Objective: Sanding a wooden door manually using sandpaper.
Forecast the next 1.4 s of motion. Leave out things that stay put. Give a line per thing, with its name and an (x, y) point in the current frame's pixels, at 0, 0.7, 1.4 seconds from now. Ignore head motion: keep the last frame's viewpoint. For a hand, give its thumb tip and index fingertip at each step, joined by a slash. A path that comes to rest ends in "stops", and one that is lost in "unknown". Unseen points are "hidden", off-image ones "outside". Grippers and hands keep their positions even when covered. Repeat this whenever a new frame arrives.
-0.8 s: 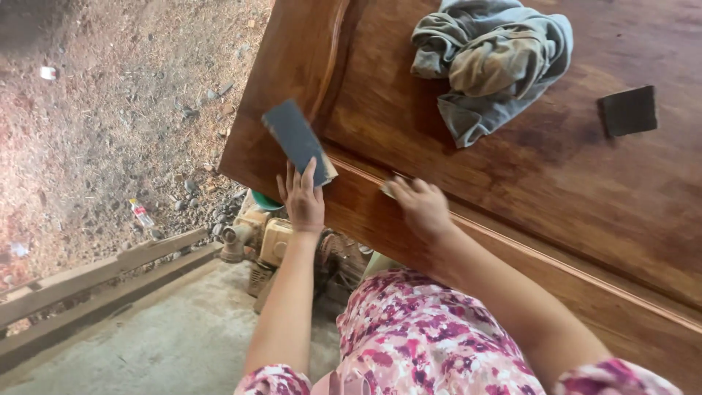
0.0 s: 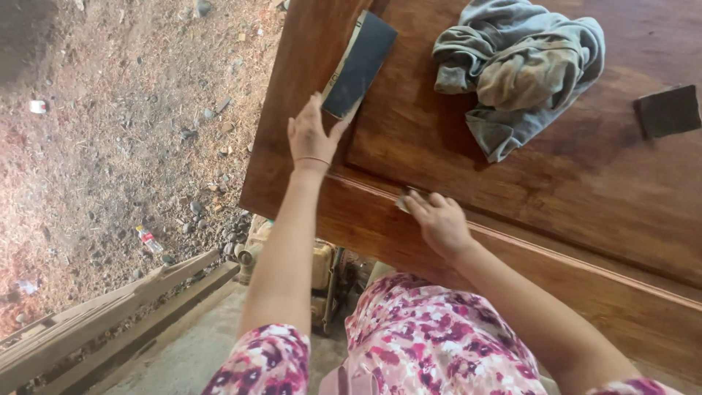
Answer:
long dark sanding block: (360, 65) (361, 60) (357, 22)
small folded sandpaper piece: (406, 203) (421, 210) (407, 205)
left hand: (343, 119)/(313, 92) (348, 108)/(333, 97) (312, 180)/(289, 161)
right hand: (425, 214)/(407, 195) (440, 223)/(423, 204) (429, 217)/(407, 197)

